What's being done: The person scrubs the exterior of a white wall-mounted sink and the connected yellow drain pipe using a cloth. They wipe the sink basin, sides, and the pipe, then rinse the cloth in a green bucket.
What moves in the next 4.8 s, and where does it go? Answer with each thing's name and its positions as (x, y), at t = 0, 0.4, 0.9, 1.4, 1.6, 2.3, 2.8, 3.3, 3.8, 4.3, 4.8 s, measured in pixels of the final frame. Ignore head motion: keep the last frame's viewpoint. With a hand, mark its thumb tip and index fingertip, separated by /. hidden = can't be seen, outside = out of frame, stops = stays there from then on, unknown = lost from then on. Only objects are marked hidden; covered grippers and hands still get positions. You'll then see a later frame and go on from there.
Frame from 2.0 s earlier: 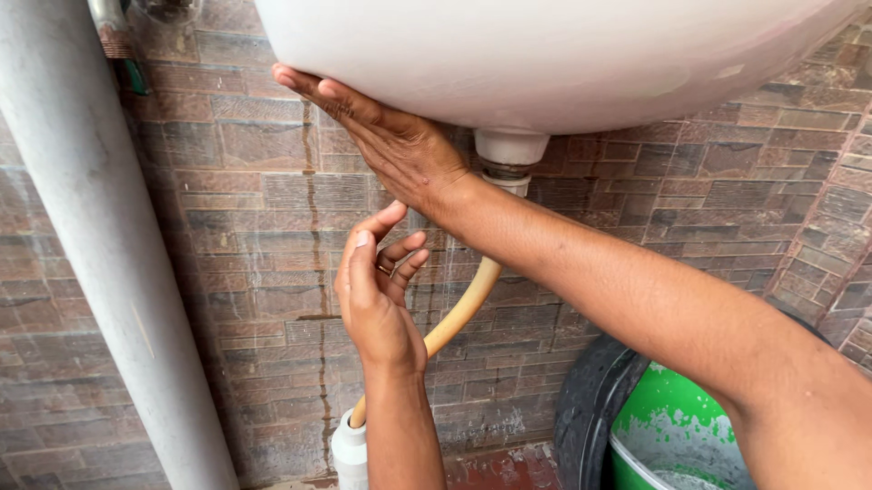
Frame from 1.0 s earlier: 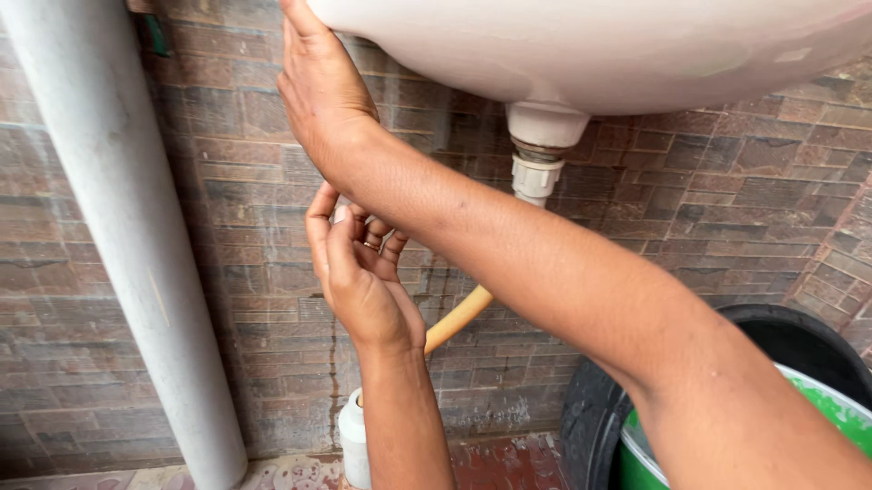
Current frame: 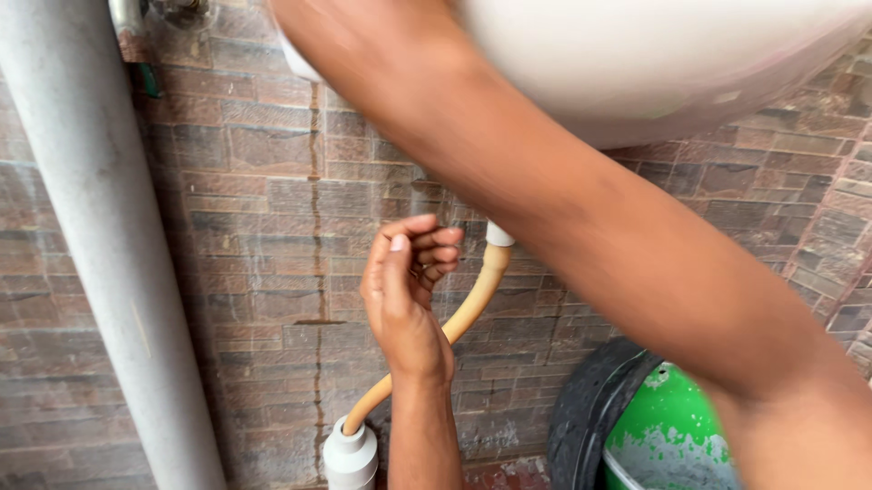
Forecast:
yellow flexible drain hose: (458, 324) (458, 324) (444, 335) (445, 332) (445, 340) (442, 329) (445, 325) (430, 339) (431, 333) (418, 343) (424, 333)
left hand: (399, 237)/(428, 224) (418, 254)/(448, 246) (506, 283)/(482, 253) (506, 280)/(487, 262) (510, 284)/(492, 271) (499, 284)/(485, 263) (495, 285)/(482, 261) (508, 284)/(492, 295) (485, 284)/(474, 291) (497, 307)/(484, 307) (482, 292)/(474, 288)
right hand: (391, 53)/(399, 3) (871, 9)/(821, 14) (506, 88)/(483, 37) (466, 211)/(500, 204) (469, 217)/(501, 208) (483, 168)/(493, 143) (514, 171)/(513, 157) (494, 222)/(490, 219) (474, 221)/(495, 222) (504, 258)/(505, 267) (467, 246)/(500, 231)

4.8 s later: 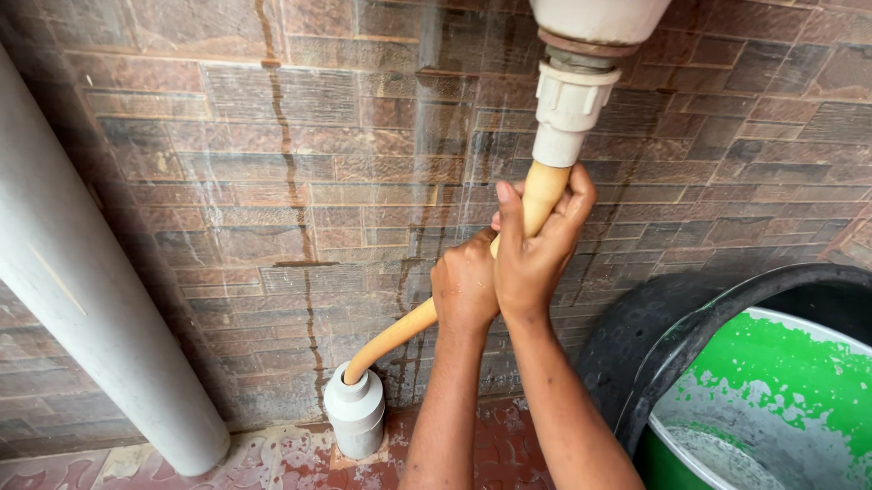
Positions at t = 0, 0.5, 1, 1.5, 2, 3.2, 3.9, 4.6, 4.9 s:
yellow flexible drain hose: (428, 313) (410, 326) (421, 311) (475, 273) (474, 273) (450, 286) (466, 275) (490, 271) (436, 296)
left hand: (508, 246)/(494, 238) (516, 283)/(497, 274) (486, 244)/(480, 248) (507, 296)/(483, 283) (484, 269)/(474, 258) (378, 344)/(374, 338) (368, 352)/(369, 346) (379, 346)/(372, 343) (366, 350)/(368, 344)
right hand: (504, 187)/(558, 161) (541, 227)/(540, 235) (492, 223)/(522, 195) (526, 239)/(527, 242) (489, 226)/(563, 210) (459, 285)/(468, 276) (408, 310)/(412, 317) (366, 348)/(370, 347) (452, 290)/(449, 286)

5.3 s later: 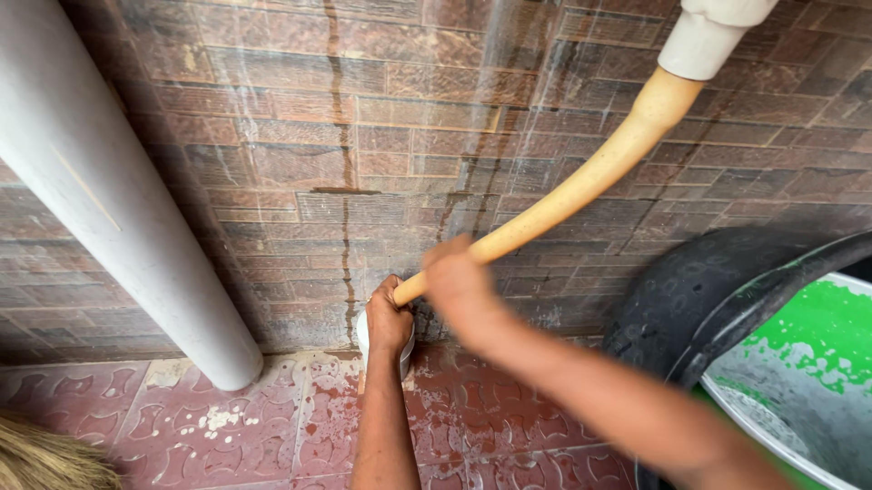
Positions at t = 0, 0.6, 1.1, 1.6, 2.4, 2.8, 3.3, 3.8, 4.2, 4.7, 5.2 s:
yellow flexible drain hose: (525, 227) (523, 227) (539, 226) (528, 225) (502, 239) (492, 249) (495, 242) (532, 216) (528, 219) (539, 229) (539, 227)
left hand: (403, 302)/(406, 293) (400, 303)/(406, 292) (407, 291)/(404, 280) (410, 307)/(407, 288) (407, 317)/(409, 293) (413, 319)/(404, 293) (410, 313)/(406, 288) (407, 300)/(405, 289) (403, 301)/(397, 288) (409, 309)/(391, 294) (408, 311)/(382, 290)
right hand: (453, 273)/(450, 273) (556, 206)/(552, 207) (408, 298)/(410, 289) (604, 180)/(594, 175) (545, 237)/(537, 224) (549, 236)/(552, 212) (556, 234)/(558, 207) (427, 277)/(432, 271) (451, 297)/(410, 272) (459, 266)/(456, 264) (466, 263)/(458, 254)

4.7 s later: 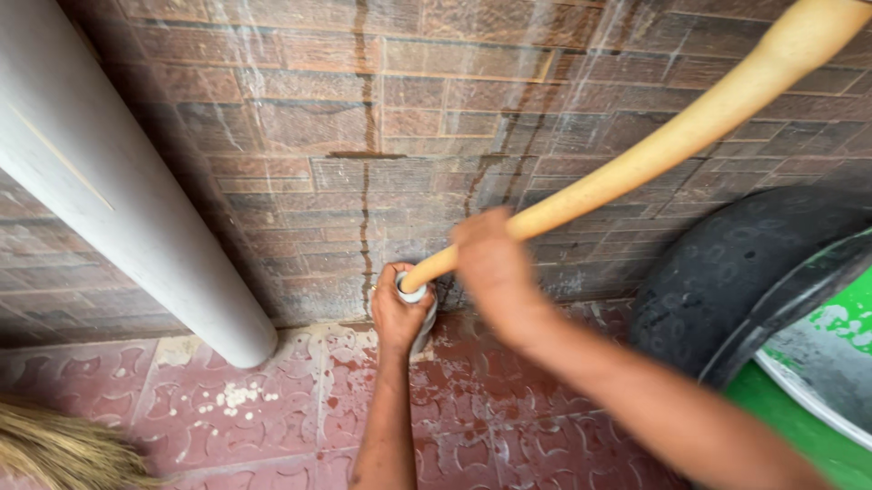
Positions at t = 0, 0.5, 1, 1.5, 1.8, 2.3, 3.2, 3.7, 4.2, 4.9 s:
yellow flexible drain hose: (579, 199) (585, 198) (577, 208) (566, 209) (584, 203) (595, 186) (594, 196) (593, 197) (589, 198) (593, 211)
left hand: (431, 286)/(412, 271) (430, 288)/(401, 266) (414, 282)/(398, 273) (427, 288)/(402, 270) (430, 290)/(405, 273) (428, 291)/(402, 270) (420, 296)/(409, 268) (392, 276)/(402, 269) (407, 292)/(393, 267) (410, 284)/(397, 278)
right hand: (491, 243)/(487, 240) (502, 240)/(493, 230) (411, 288)/(414, 280) (580, 200)/(565, 181) (463, 258)/(455, 253) (509, 238)/(501, 225) (440, 270)/(444, 262) (443, 272)/(448, 263) (440, 270)/(444, 259) (412, 291)/(414, 289)

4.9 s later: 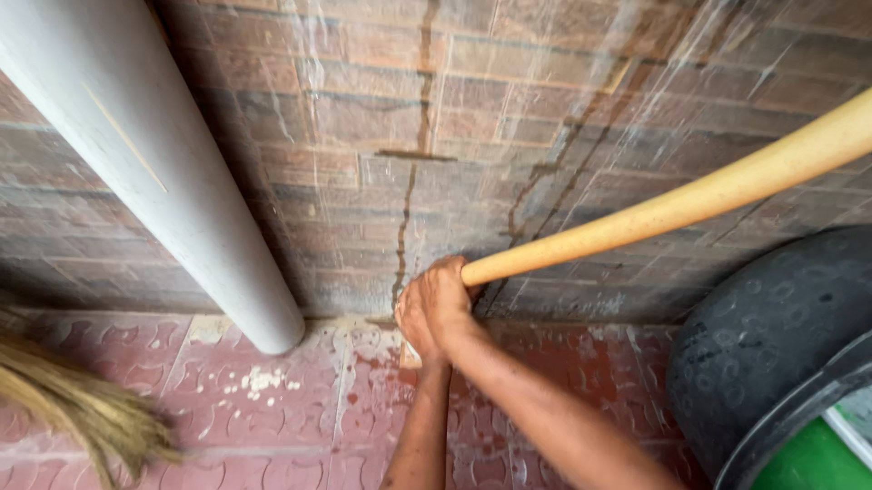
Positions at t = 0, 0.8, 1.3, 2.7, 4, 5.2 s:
yellow flexible drain hose: (640, 220) (609, 214) (642, 205) (573, 216) stops
left hand: (438, 280)/(424, 272) (460, 282)/(431, 268) (451, 286)/(429, 270) (404, 271)/(421, 261) (397, 273)/(413, 264) (405, 275)/(412, 265)
right hand: (439, 287)/(441, 286) (639, 196)/(641, 198) (467, 291)/(448, 263) (471, 265)/(461, 263) (464, 277)/(468, 259) (420, 290)/(454, 254)

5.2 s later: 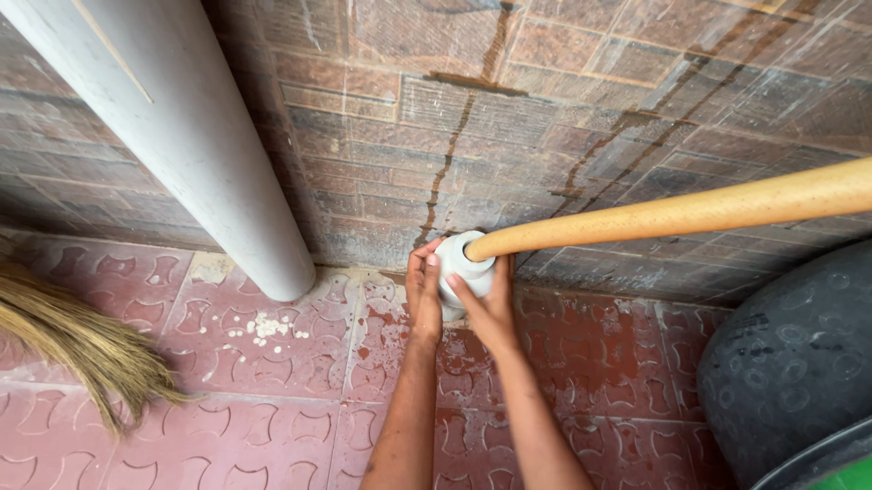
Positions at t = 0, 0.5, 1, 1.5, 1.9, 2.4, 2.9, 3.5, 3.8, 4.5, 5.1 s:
right hand: (450, 274)/(489, 237) (453, 268)/(492, 243) (502, 251)/(484, 242) (506, 279)/(485, 262) (510, 257)/(488, 239) (504, 272)/(482, 259) (509, 262)/(494, 253) (440, 263)/(501, 244) (450, 270)/(488, 232) (446, 288)/(495, 239) (452, 301)/(504, 248)

